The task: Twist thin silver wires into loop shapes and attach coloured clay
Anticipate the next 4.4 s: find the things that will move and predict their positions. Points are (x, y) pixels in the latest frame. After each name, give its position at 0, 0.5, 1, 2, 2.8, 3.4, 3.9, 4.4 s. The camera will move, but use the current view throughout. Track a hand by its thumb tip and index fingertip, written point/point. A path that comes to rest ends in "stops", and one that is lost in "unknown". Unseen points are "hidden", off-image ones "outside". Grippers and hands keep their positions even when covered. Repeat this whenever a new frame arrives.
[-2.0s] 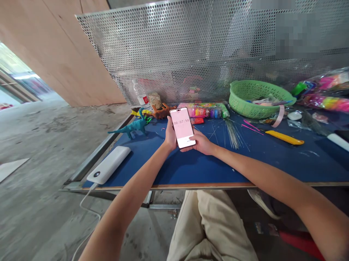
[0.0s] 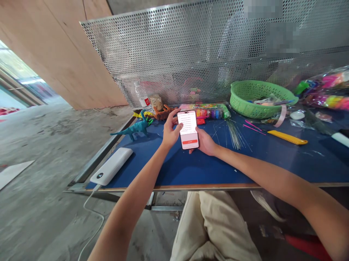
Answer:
black smartphone: (188, 130) (188, 130) (188, 130) (178, 128) (182, 130) stops
left hand: (184, 124)/(180, 110) (181, 124)/(181, 111) (175, 116)/(190, 117) (167, 116)/(187, 116) (171, 116)/(190, 121) stops
right hand: (195, 128)/(184, 131) (194, 131)/(185, 131) (196, 126)/(184, 129) (200, 128)/(199, 127) (200, 137)/(198, 136) stops

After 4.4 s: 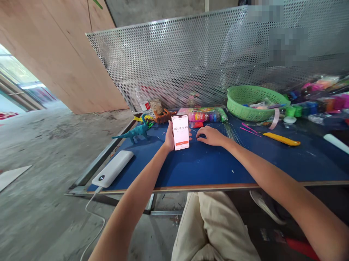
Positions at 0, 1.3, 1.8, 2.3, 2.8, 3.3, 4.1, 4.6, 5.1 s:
black smartphone: (181, 132) (160, 149) (149, 156) stops
thin silver wire, curved: hidden (188, 137) (188, 137) (191, 137) (195, 137) stops
left hand: (170, 120)/(188, 123) (168, 147)/(168, 145) (181, 141)/(179, 132) (200, 143)/(198, 127) (193, 131)/(186, 117) (196, 122)/(196, 121) (192, 116)/(193, 125) (193, 118)/(191, 127) (191, 122)/(184, 130)
right hand: (198, 139)/(197, 139) (203, 136)/(203, 138) (200, 139)/(197, 127) (199, 141)/(195, 127) (205, 122)/(205, 117) (204, 121)/(202, 124) (202, 120)/(202, 125) (203, 119)/(204, 128) (202, 123)/(207, 131)

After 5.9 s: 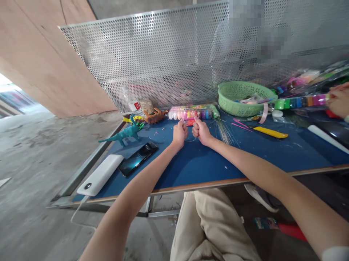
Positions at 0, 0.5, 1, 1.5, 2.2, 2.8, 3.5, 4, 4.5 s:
thin silver wire, curved: (190, 141) (190, 141) (187, 139) (185, 137) (192, 133) (189, 133) (189, 133) (192, 102) (195, 101)
right hand: (195, 115)/(201, 128) (199, 112)/(199, 127) (196, 114)/(196, 117) (201, 114)/(206, 124) (200, 128)/(199, 132) (199, 124)/(200, 129) (200, 122)/(201, 128) (206, 109)/(205, 109) (197, 120)/(195, 121)

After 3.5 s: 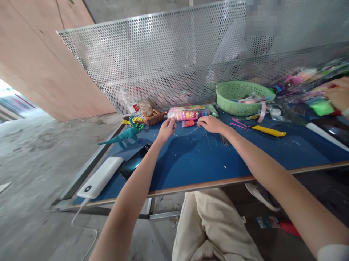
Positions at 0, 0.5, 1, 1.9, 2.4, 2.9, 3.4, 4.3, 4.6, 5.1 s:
thin silver wire, curved: (188, 133) (191, 103) (193, 102) (190, 106) (194, 110) (186, 116) (185, 117) hidden hidden hidden
left hand: (177, 118)/(178, 122) (177, 119)/(178, 122) (183, 121)/(183, 124) (187, 125)/(186, 127) (182, 125)/(183, 123) (171, 122)/(171, 122) (159, 112)/(160, 110) (186, 132)/(187, 135) (194, 136)/(194, 138) (198, 140)/(200, 141)
right hand: (199, 123)/(200, 128) (204, 110)/(204, 109) (196, 120)/(194, 122) (197, 119)/(198, 120) (197, 118)/(198, 118) (210, 106)/(203, 116) (203, 116)/(203, 117) (208, 122)/(209, 119) (212, 130)/(215, 130) (212, 135)/(211, 130)

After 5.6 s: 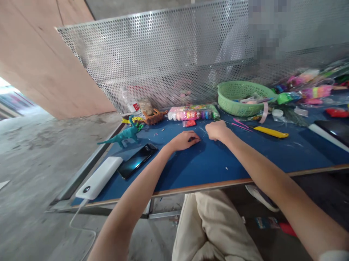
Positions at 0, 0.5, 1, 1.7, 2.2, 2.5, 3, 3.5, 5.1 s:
thin silver wire, straight: (207, 138) (204, 136) (201, 131) (191, 121) (192, 124) (192, 127) (192, 129) (192, 128) (186, 126)
left hand: (199, 140)/(201, 142) (197, 138)/(199, 137) (191, 131)/(193, 131) (187, 125)/(188, 127) (189, 127)/(190, 130) (188, 128)/(189, 131) (187, 130)/(187, 133) (186, 131)/(187, 134) (183, 126)/(183, 127)

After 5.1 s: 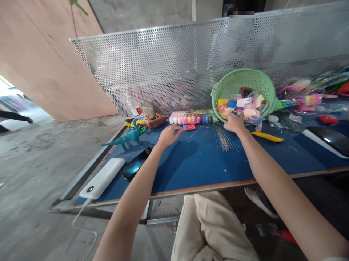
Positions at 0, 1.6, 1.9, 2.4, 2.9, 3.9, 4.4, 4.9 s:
small clear bag of clay: hidden (245, 109) (213, 116) (190, 121) stops
left hand: (183, 130)/(184, 131) (180, 124)/(181, 126) (181, 123)/(183, 124) (185, 124)/(183, 120) (183, 119)/(188, 121) (181, 120)/(185, 123) (178, 118)/(182, 118) (176, 117)/(179, 120)

